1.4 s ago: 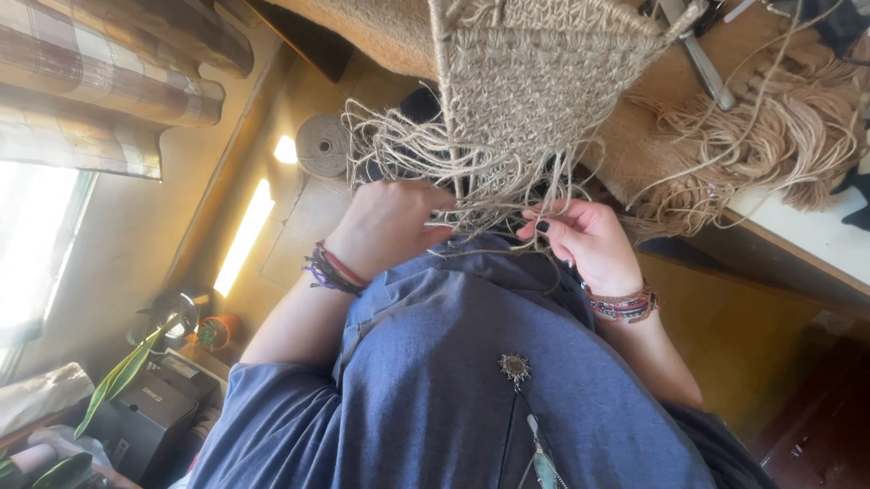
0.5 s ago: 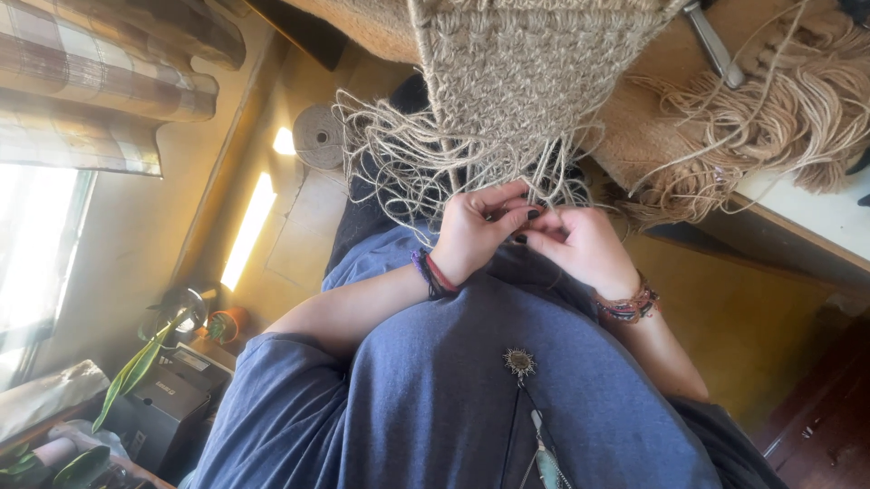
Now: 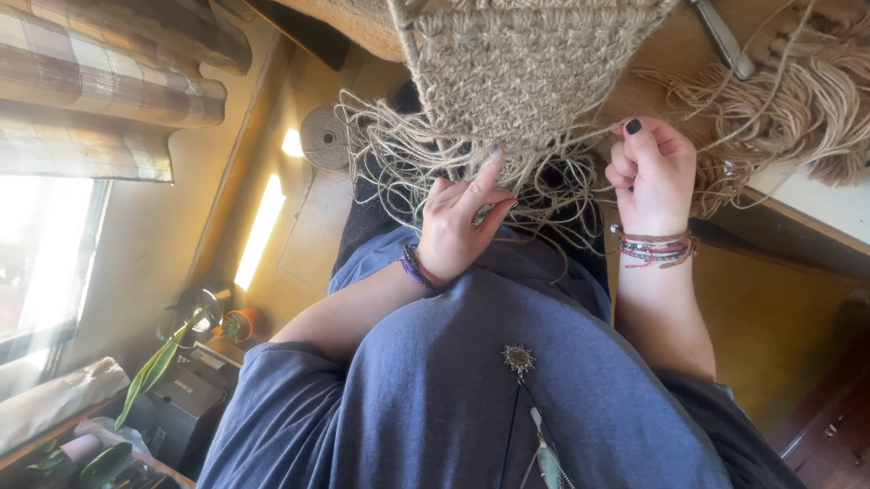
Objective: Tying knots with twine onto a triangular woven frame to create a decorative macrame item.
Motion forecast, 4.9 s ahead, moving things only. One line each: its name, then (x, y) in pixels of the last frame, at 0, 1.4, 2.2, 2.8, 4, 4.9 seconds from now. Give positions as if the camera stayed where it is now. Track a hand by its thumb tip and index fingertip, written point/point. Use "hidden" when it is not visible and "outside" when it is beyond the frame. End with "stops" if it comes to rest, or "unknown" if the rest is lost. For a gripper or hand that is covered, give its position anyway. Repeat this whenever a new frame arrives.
left hand: (511, 195)/(500, 155) (531, 219)/(529, 217) (496, 214)/(510, 205) (530, 207)/(528, 183) (527, 180)/(528, 179) (524, 182)/(523, 184)
right hand: (628, 124)/(617, 129) (548, 196)/(546, 194) (537, 189)/(542, 186) (561, 190)/(565, 172) (608, 176)/(608, 174) (588, 203)/(593, 207)

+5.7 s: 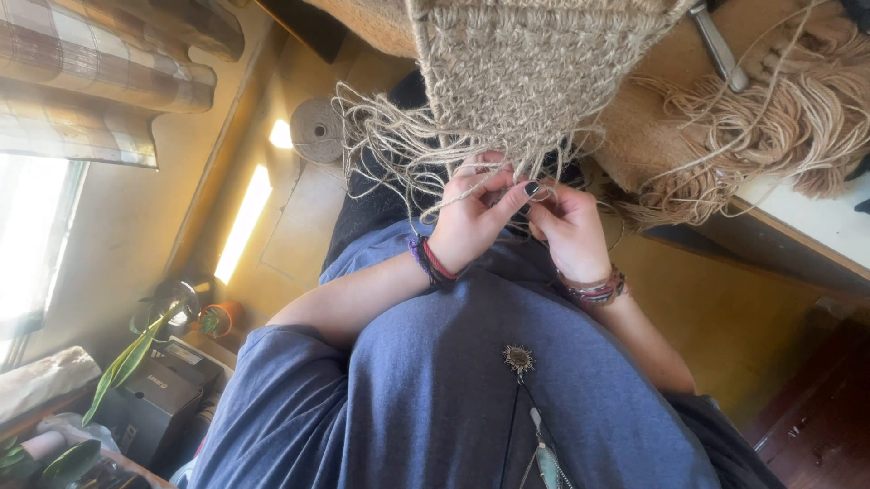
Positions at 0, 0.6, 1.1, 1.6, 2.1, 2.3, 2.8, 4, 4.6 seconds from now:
triangular macrame frame with hanging twine: (517, 76) (515, 81) (512, 78) (512, 86) (515, 80) (512, 78) (518, 78) (475, 77) (469, 66)
left hand: (526, 185)/(524, 182) (518, 208)/(510, 190) (513, 193)/(505, 148) (484, 185)/(476, 146) (514, 193)/(515, 197) (495, 182)/(515, 189) (492, 190)/(510, 158) (454, 193)/(470, 194) (504, 156)/(527, 175)
right hand: (520, 200)/(519, 203) (536, 207)/(528, 201) (625, 129)/(615, 133) (638, 121)/(627, 129) (588, 161)/(589, 153) (563, 128)/(605, 118) (569, 152)/(567, 139) (501, 229)/(510, 262) (685, 175)/(672, 144)

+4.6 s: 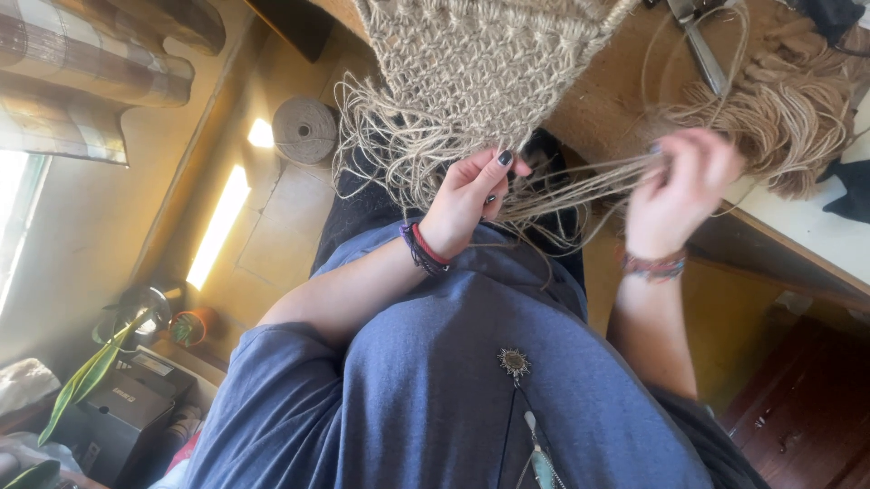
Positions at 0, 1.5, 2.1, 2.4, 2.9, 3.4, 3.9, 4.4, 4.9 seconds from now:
triangular macrame frame with hanging twine: (469, 65) (476, 69) (477, 69) (475, 71) (477, 73) (476, 72) (473, 73) (494, 70) (504, 72)
left hand: (504, 155)/(526, 174) (505, 169)/(510, 172) (498, 170)/(503, 173) (514, 182)/(527, 180) (499, 174)/(511, 172) (501, 194)/(507, 197) (491, 194)/(491, 192) (470, 217)/(472, 203) (448, 174)/(459, 198)
right hand: (676, 176)/(664, 146) (522, 158)/(521, 156) (515, 165)/(516, 166) (513, 203)/(527, 208) (534, 197)/(515, 189) (523, 186)/(513, 165) (527, 173)/(526, 164) (541, 171)/(540, 165) (538, 180)/(536, 172)

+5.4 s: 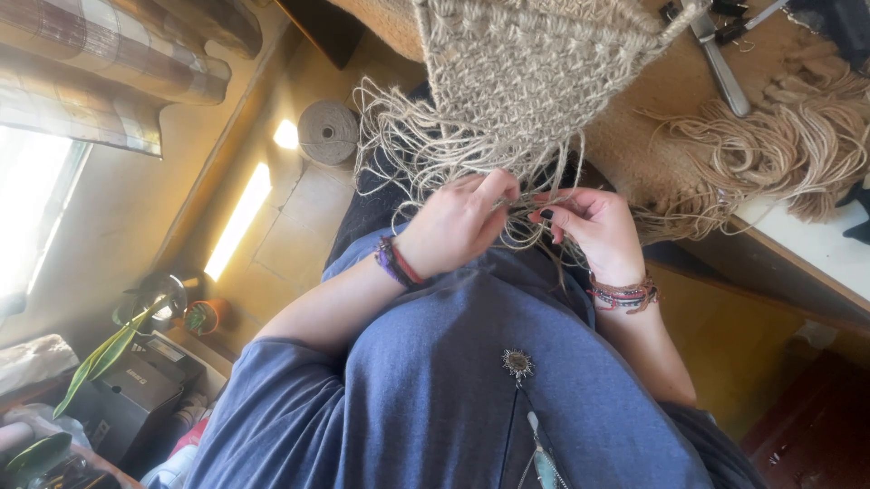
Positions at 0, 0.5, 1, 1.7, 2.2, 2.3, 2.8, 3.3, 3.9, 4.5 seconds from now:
triangular macrame frame with hanging twine: (522, 76) (507, 77) (500, 79) (493, 77) (500, 76) (497, 76) (506, 77) stops
left hand: (503, 213)/(510, 199) (526, 207)/(520, 182) (511, 195)/(491, 146) (497, 195)/(486, 153) (498, 192)/(498, 158) (502, 200)/(501, 155) (527, 213)/(521, 228) (471, 193)/(483, 178) (521, 205)/(501, 215) (527, 180)/(521, 182)
right hand: (541, 208)/(539, 198) (523, 226)/(522, 219) (616, 123)/(607, 132) (634, 152)/(633, 154) (554, 172)/(552, 171) (560, 174)/(556, 174) (528, 203)/(529, 194) (540, 188)/(555, 176) (543, 186)/(543, 188) (560, 179)/(551, 178)

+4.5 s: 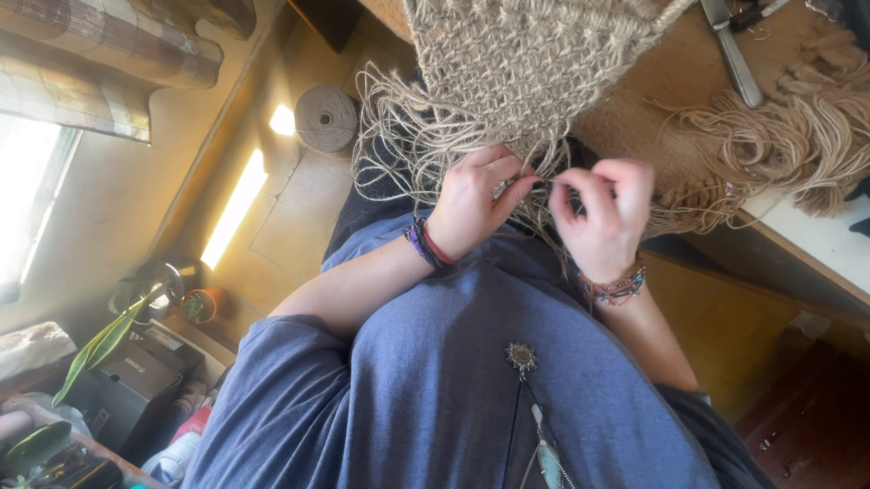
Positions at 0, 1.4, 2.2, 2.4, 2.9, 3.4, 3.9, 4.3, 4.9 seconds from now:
triangular macrame frame with hanging twine: (517, 73) (516, 67) (520, 64) (522, 59) (518, 61) (513, 67) (518, 67) (519, 70) (539, 60)
left hand: (534, 177)/(528, 179) (521, 177)/(518, 176) (533, 181)/(528, 185) (536, 185)/(529, 188) (510, 184)/(512, 189) (526, 202)/(514, 151) (505, 197)/(495, 151) (532, 206)/(535, 189) (493, 226)/(507, 222)
right hand: (567, 175)/(559, 175) (613, 176)/(623, 157) (588, 196)/(584, 192) (550, 215)/(545, 192) (515, 222)/(516, 227) (606, 166)/(595, 167) (649, 126)/(645, 127) (561, 191)/(555, 168) (617, 167)/(609, 123)

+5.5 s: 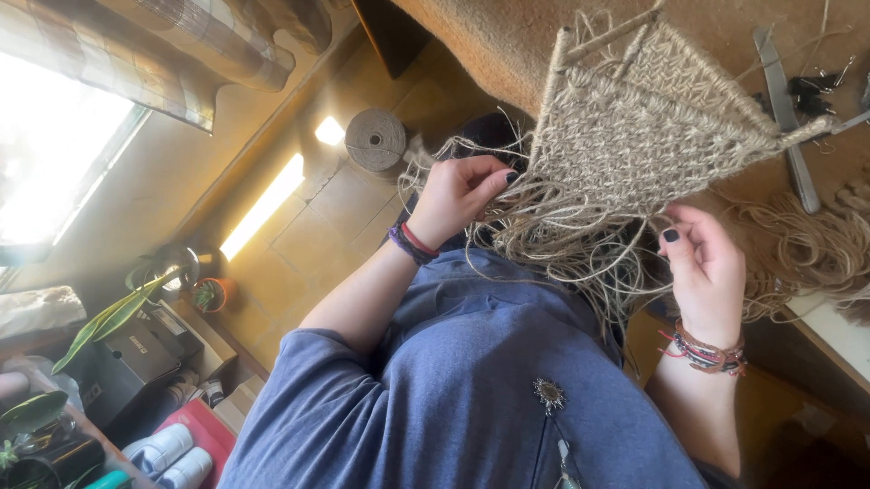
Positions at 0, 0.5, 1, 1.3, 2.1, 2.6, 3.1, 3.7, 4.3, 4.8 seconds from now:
triangular macrame frame with hanging twine: (628, 133) (638, 133) (635, 137) (634, 135) (623, 132) (627, 134) (623, 207) (575, 366) (565, 356) (573, 344)
left hand: (511, 175)/(507, 187) (511, 187)/(528, 173) (528, 186)/(527, 193) (532, 193)/(533, 194) (527, 179)/(534, 190) (527, 169)/(533, 158) (509, 237)/(512, 230) (494, 341)/(499, 335) (511, 240)/(516, 248) (682, 118)/(704, 118)
right hand: (668, 231)/(668, 211) (657, 238)/(653, 218) (669, 228)/(665, 218) (664, 229)/(663, 218) (681, 219)/(657, 211) (651, 205)/(645, 206) (641, 247)/(641, 261) (614, 341)/(612, 337) (654, 280)/(649, 289) (704, 62)/(696, 60)

